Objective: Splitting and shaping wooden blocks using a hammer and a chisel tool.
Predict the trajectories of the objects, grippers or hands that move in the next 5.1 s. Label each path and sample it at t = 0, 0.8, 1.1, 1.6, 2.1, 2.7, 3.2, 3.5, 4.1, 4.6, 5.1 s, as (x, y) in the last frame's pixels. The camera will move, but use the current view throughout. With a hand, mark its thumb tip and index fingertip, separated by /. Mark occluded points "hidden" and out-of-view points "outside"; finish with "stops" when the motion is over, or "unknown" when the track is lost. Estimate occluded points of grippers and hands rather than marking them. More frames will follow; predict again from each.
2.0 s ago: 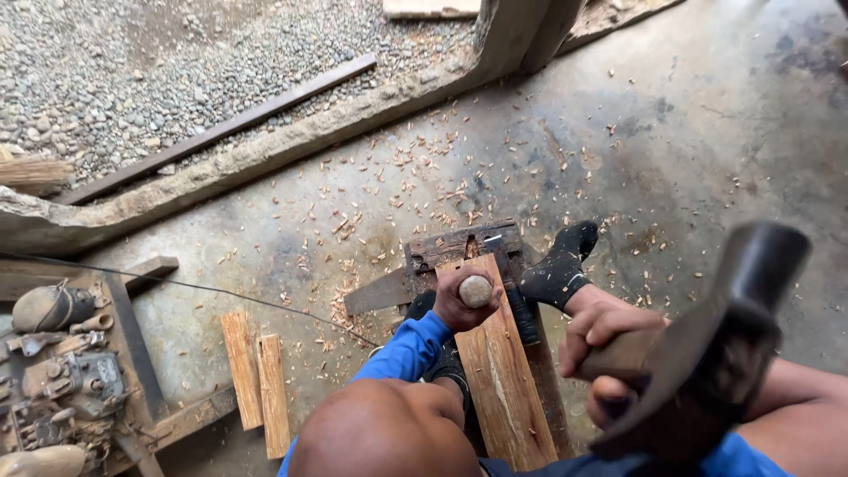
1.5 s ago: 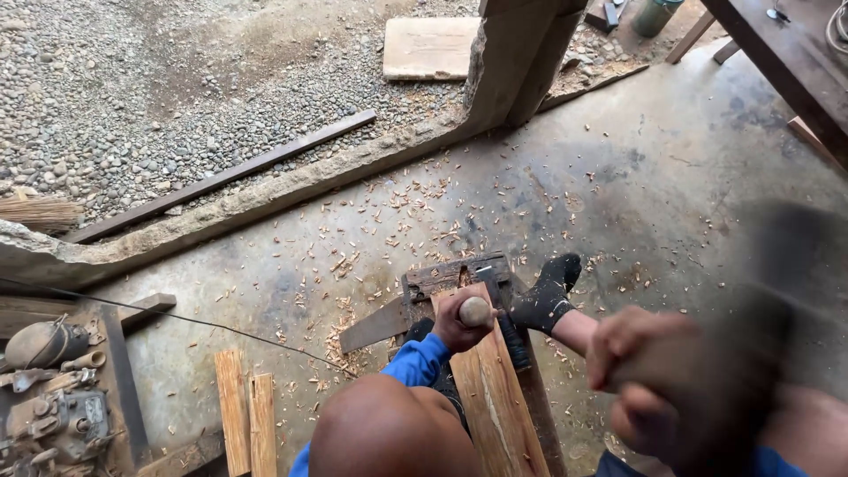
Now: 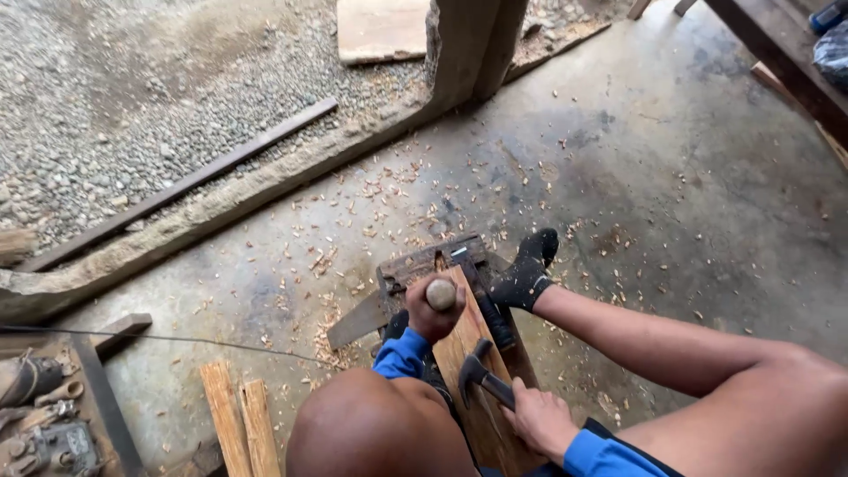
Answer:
claw hammer: (488, 379) (481, 380) (482, 384) (505, 368) (568, 358) (574, 347) (546, 346) (543, 344) (535, 342) (483, 262) (481, 262)
narrow chisel with wooden handle: (440, 294) (376, 285) (352, 262) (388, 284) (394, 300) hidden hidden hidden hidden hidden hidden
wide chisel with black handle: (492, 315) (492, 315) (492, 315) (492, 315) (482, 295) (438, 247) (428, 241) (437, 243) (455, 250) (453, 262) (442, 264)
left hand: (470, 298)/(458, 296) (395, 278)/(400, 287) (338, 235)/(330, 232) (403, 282)/(373, 270) (502, 359)/(520, 328) (446, 242)/(424, 219) (446, 239)/(432, 227) (458, 243)/(444, 231) (473, 254)/(457, 237) (471, 264)/(458, 245) (459, 267)/(447, 252)
right hand: (506, 414)/(523, 400) (497, 407)/(515, 394) (495, 412)/(515, 399) (505, 399)/(525, 405) (560, 377)/(559, 396) (564, 367)/(556, 382) (541, 370)/(535, 385) (538, 367)/(534, 384) (531, 362)/(525, 375) (481, 295)/(490, 292) (465, 302)/(484, 292)

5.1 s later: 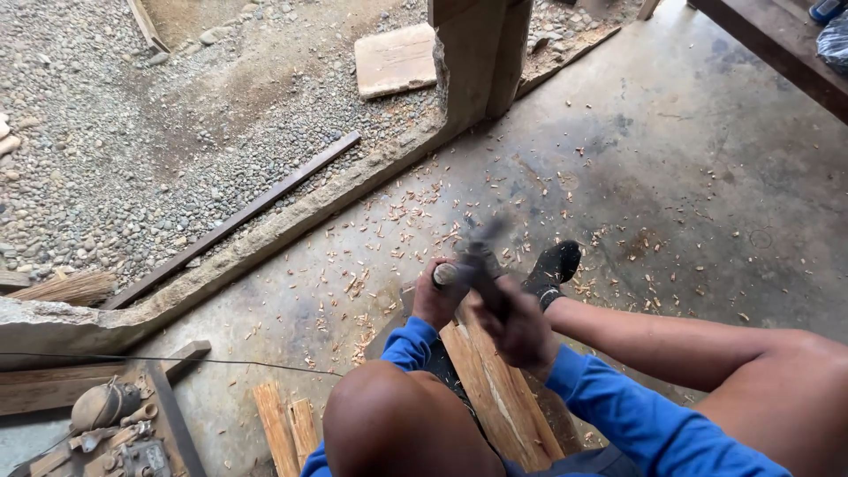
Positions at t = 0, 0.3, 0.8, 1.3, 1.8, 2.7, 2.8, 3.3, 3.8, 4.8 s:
claw hammer: (482, 272) (465, 252) (485, 304) (529, 351) (527, 269) (465, 290) (514, 298) (524, 345) (551, 346) (589, 294)
wide chisel with black handle: (445, 277) (446, 285) (422, 258) (437, 285) (448, 282) (446, 301) (445, 301) (417, 268) (403, 283) (451, 302)
left hand: (466, 279)/(454, 265) (465, 284)/(456, 275) (433, 241)/(427, 247) (461, 284)/(450, 280) (468, 284)/(457, 278) (469, 309)/(461, 291) (469, 305)/(459, 293) (426, 249)/(420, 253) (430, 276)/(415, 268) (475, 298)/(460, 290)
right hand: (469, 311)/(488, 301) (477, 301)/(485, 290) (495, 350)/(506, 347) (532, 380)/(535, 397) (527, 313)/(520, 309) (479, 333)/(494, 323) (490, 341)/(500, 320) (528, 377)/(535, 382) (550, 376)/(552, 390) (540, 329)/(533, 303)

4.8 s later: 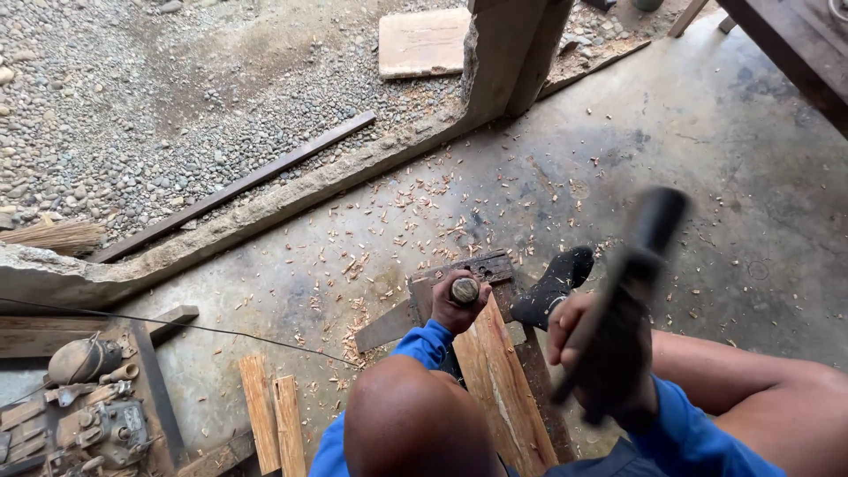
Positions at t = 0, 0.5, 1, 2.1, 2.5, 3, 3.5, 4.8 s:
claw hammer: (623, 305) (545, 288) (515, 322) (506, 305) (491, 289) (494, 297) (504, 304) (573, 337)
wide chisel with black handle: (464, 291) (464, 287) (439, 259) (435, 301) (466, 296) (466, 296) (451, 278) (492, 321)
left hand: (489, 290)/(474, 280) (487, 287)/(476, 278) (464, 254)/(452, 254) (465, 295)/(452, 290) (488, 296)/(476, 279) (487, 291)/(476, 272) (475, 275)/(460, 261) (498, 361)/(507, 333)
right hand: (567, 333)/(560, 305) (536, 331)/(547, 314) (515, 356)/(523, 338) (512, 358)/(517, 336) (504, 331)/(526, 327) (507, 342)/(521, 330) (510, 337)/(527, 336) (562, 359)/(552, 376)

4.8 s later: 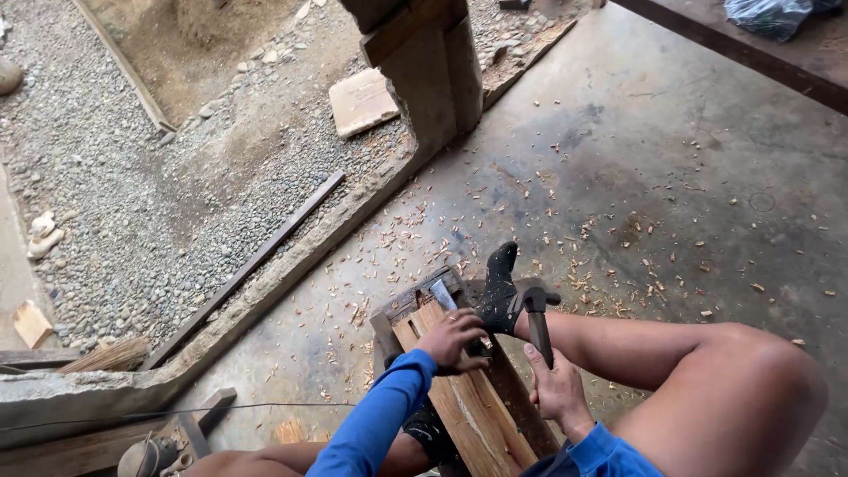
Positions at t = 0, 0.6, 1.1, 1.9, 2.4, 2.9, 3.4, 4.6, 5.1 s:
claw hammer: (537, 323) (525, 330) (522, 333) (390, 196) (322, 198) (362, 233) (393, 259) (509, 328) (400, 221)
narrow chisel with wooden handle: (387, 337) (379, 328) (381, 288) (386, 287) (381, 285) (380, 279) (385, 281) (377, 300) (375, 305)
left hand: (483, 366)/(485, 336) (387, 313)/(374, 320) (372, 270)/(372, 266) (412, 277)/(404, 275) (406, 276)/(399, 272) (403, 269)/(400, 272) (409, 275)/(405, 278) (400, 286)/(394, 289) (402, 293)/(397, 294)
right hand: (529, 347)/(531, 366) (518, 352)/(521, 373) (517, 356)/(526, 377) (388, 248)/(392, 233) (334, 231)/(358, 224) (367, 249)/(395, 246) (398, 271)/(429, 264) (511, 348)/(521, 365) (390, 285)/(396, 270)

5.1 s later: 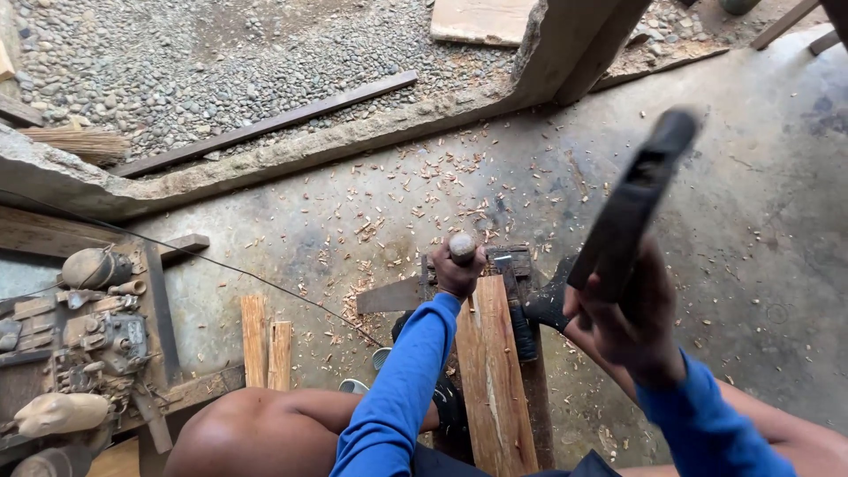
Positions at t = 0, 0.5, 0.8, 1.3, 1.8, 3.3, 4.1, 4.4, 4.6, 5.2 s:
claw hammer: (632, 212) (482, 151) (481, 205) (483, 201) (478, 191) (597, 326) (577, 326) (568, 329) (563, 328) (560, 403)
narrow chisel with wooden handle: (461, 252) (458, 236) (464, 229) (466, 227) (465, 222) (480, 266) (424, 231) (430, 272) (433, 287) (493, 370)
left hand: (484, 249)/(475, 246) (477, 231)/(471, 228) (478, 228)/(469, 232) (483, 222)/(477, 229) (484, 222)/(476, 225) (499, 285)/(486, 264) (454, 220)/(433, 210) (439, 248)/(431, 255) (451, 275)/(433, 271) (520, 361)/(504, 355)
right hand: (577, 278)/(576, 258) (489, 204)/(512, 196) (482, 230)/(508, 228) (486, 212)/(513, 218) (486, 195)/(511, 203) (588, 349)/(583, 369) (568, 344)/(560, 364) (562, 346)/(554, 367) (556, 346)/(550, 367) (531, 322)/(534, 313)

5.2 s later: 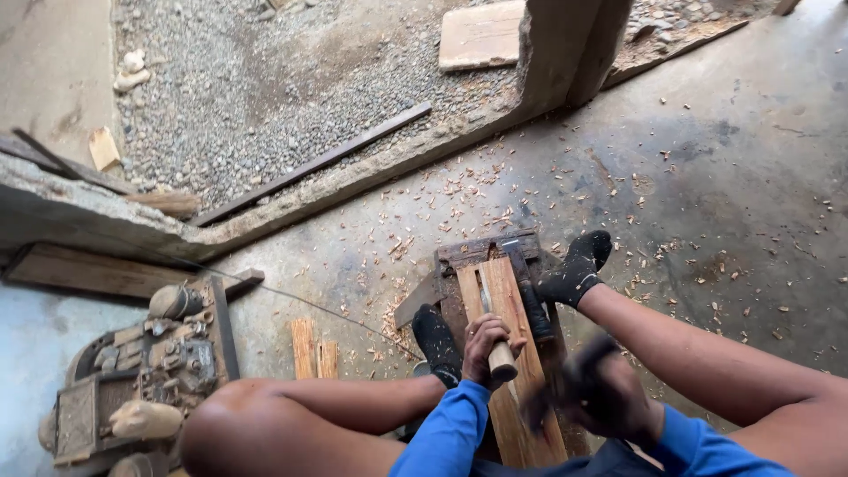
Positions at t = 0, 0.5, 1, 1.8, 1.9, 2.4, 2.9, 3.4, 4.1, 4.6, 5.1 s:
claw hammer: (576, 384) (573, 453) (526, 384) (517, 405) (518, 434) (531, 371) (537, 355) (547, 342) (559, 321) (559, 322) (550, 254)
narrow chisel with wooden handle: (498, 350) (499, 352) (506, 348) (497, 328) (478, 299) (449, 255) (444, 257) (474, 259) (461, 257) (460, 247) (474, 249)
left hand: (525, 339)/(506, 334) (520, 339)/(509, 337) (522, 339)/(517, 334) (502, 328)/(508, 315) (492, 291)/(492, 288) (472, 263)/(462, 245) (470, 263)/(456, 248) (490, 263)/(483, 248) (482, 270)/(477, 258) (487, 237)/(477, 242) (500, 242)/(491, 245)
right hand: (537, 307)/(540, 299) (538, 280)/(544, 284) (557, 371)/(564, 366) (551, 403)/(560, 393) (547, 416)/(556, 407) (554, 378)/(570, 364) (560, 365)/(575, 347) (569, 351)/(589, 343) (578, 329)/(595, 319) (579, 333)/(594, 323) (557, 292)/(569, 266)

